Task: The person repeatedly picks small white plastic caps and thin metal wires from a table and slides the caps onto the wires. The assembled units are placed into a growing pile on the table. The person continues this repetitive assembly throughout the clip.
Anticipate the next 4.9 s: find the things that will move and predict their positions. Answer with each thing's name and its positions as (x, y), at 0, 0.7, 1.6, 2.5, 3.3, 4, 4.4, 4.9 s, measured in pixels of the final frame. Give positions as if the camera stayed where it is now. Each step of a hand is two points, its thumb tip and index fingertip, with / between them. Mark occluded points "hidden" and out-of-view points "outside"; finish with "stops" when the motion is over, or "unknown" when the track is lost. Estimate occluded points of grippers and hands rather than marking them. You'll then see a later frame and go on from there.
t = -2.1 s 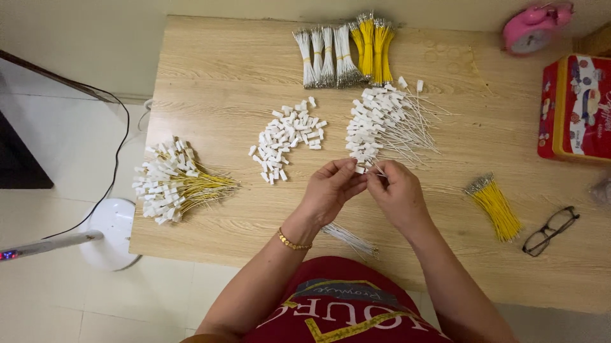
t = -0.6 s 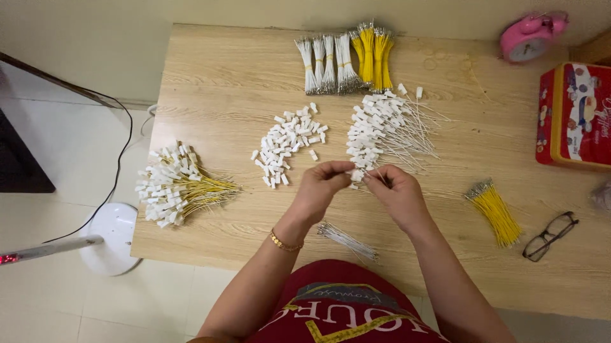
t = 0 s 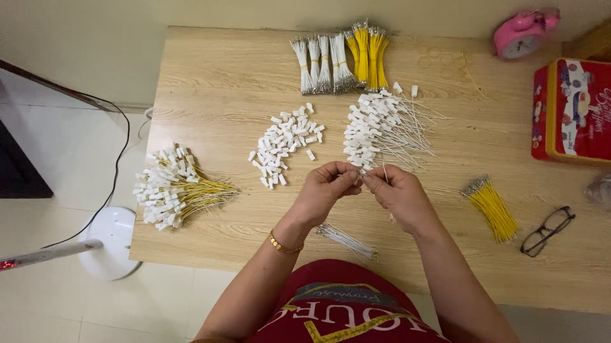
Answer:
small bunch of white wires: (385, 176) (387, 179) (382, 179) (371, 180) (382, 179) (379, 177) (376, 176) (370, 180)
white plastic cap: (310, 154) (310, 154) (310, 154) (318, 162) (354, 170) (359, 170) (359, 170) hidden
left hand: (355, 173)/(355, 170) (351, 173)/(351, 162) (350, 180)/(351, 167) (331, 163)/(321, 156) (352, 171)/(349, 162) (348, 165)/(347, 164) (348, 164)/(347, 166) (356, 164)/(340, 155)

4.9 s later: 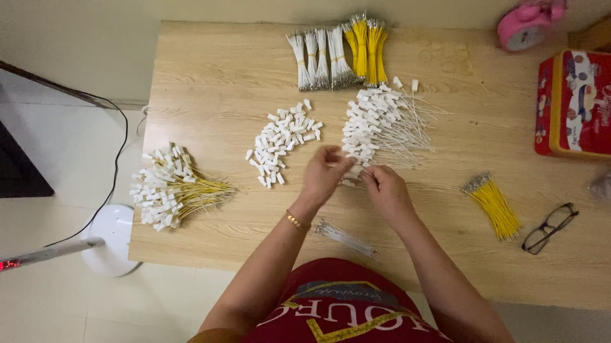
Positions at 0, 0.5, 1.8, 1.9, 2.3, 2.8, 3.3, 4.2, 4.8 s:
small bunch of white wires: (370, 176) (386, 174) (379, 176) (379, 175) (377, 178) (378, 181) (371, 172) hidden hidden
small bunch of white wires: hidden hidden hidden hidden hidden hidden hidden (329, 232) (346, 198)
left hand: (355, 160)/(340, 150) (325, 140)/(314, 141) (350, 159)/(349, 158) (350, 160)/(349, 159) (352, 160)/(347, 162) (356, 162)/(351, 163) (354, 162)/(351, 162) (324, 141)/(324, 132) (311, 182)/(313, 173)
right hand: (367, 179)/(365, 177) (382, 180)/(384, 172) (368, 176)/(368, 170) (367, 177)/(368, 171) (367, 175)/(367, 173) (369, 177)/(369, 177) (368, 173)/(368, 172) (335, 236)/(341, 231) (354, 208)/(347, 201)

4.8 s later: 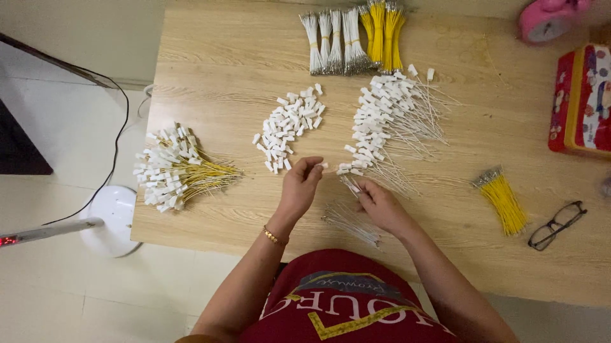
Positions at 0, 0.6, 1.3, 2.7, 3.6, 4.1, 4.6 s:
small bunch of white wires: (354, 187) (379, 168) (392, 170) (397, 162) (407, 156) (395, 163) (388, 158)
white plastic cap: (324, 165) (357, 169) (364, 166) hidden hidden hidden hidden
left hand: (319, 169)/(322, 160) (348, 167)/(353, 160) (354, 166)/(358, 157) (317, 131)/(313, 130) (360, 138)/(364, 131) (363, 148)/(365, 139) (372, 149)/(370, 144)
right hand: (362, 197)/(355, 190) (373, 174)/(373, 177) (376, 175)/(382, 170) (393, 169)/(395, 162) (387, 161)/(389, 158) (381, 166)/(385, 162) (383, 165)/(384, 164)

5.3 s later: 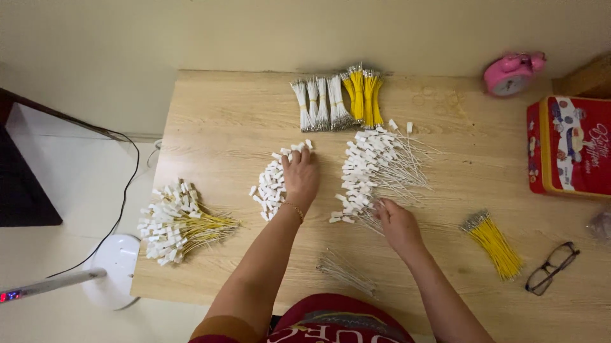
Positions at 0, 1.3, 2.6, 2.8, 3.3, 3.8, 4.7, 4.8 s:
small bunch of white wires: (376, 208) (380, 204) (375, 205) (372, 202) (381, 202) (387, 200) (383, 211) (384, 212)
white plastic cap: hidden hidden hidden hidden hidden (328, 148) (363, 204) (363, 207)
left hand: (314, 168)/(311, 157) (357, 202)/(359, 200) (350, 192)/(349, 197) (353, 193)/(351, 198) (314, 145)/(304, 146) (330, 156)/(326, 152) (355, 202)/(361, 199) (357, 205)/(363, 199)
right hand: (378, 210)/(375, 206) (367, 213)/(366, 206) (366, 208)/(368, 208) (363, 205)/(368, 205) (380, 204)/(376, 204) (374, 203)/(376, 204) (369, 218)/(371, 214) (368, 216)/(368, 210)

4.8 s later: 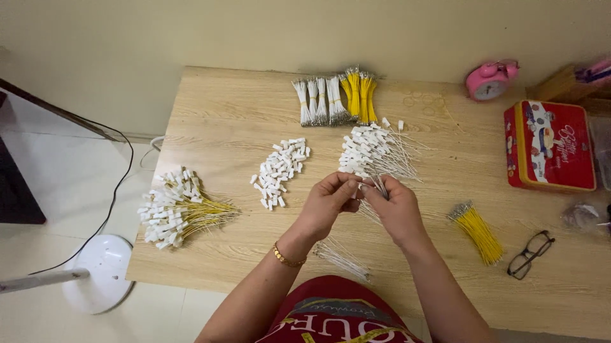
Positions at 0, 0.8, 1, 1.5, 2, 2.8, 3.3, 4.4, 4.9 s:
small bunch of white wires: (379, 187) (383, 195) (384, 195) (388, 196) (374, 201) hidden hidden hidden hidden
left hand: (354, 182)/(359, 178) (346, 176)/(350, 177) (346, 176)/(350, 178) (359, 178)/(357, 181) (355, 188)/(351, 189) (344, 196)/(333, 189) (310, 159)/(304, 153) (319, 174)/(321, 173) (389, 222)/(394, 211)
right hand: (365, 191)/(365, 186) (371, 197)/(374, 198) (371, 195)/(376, 196) (381, 199)/(379, 198) (367, 204)/(369, 203) (528, 191)/(529, 176) (605, 146)/(607, 130) (439, 248)/(440, 236) unknown

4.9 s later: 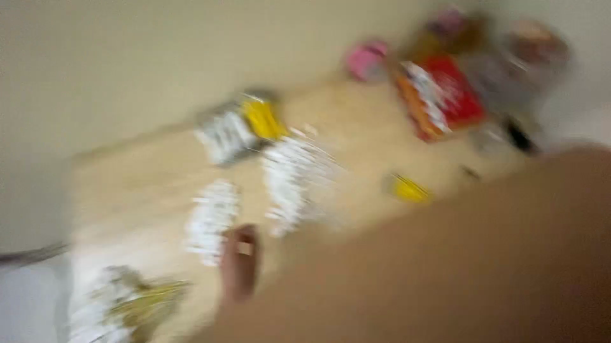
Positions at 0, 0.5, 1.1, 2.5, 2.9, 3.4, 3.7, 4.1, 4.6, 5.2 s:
small bunch of white wires: hidden hidden (221, 256) (178, 288) (189, 276) (205, 260) (222, 252) (198, 253) (203, 259) (205, 258)
white plastic cap: (244, 249) (229, 257) (204, 270) (154, 296) (171, 280) (182, 264) hidden hidden hidden hidden
left hand: (264, 278)/(261, 265) (200, 342)/(196, 316) (202, 276)/(200, 266) (156, 295)/(152, 286) (172, 283)/(168, 277) (190, 265)/(179, 263) (149, 283)/(143, 284) (156, 272)/(152, 269) (177, 277)/(180, 267) (173, 279)/(175, 269)

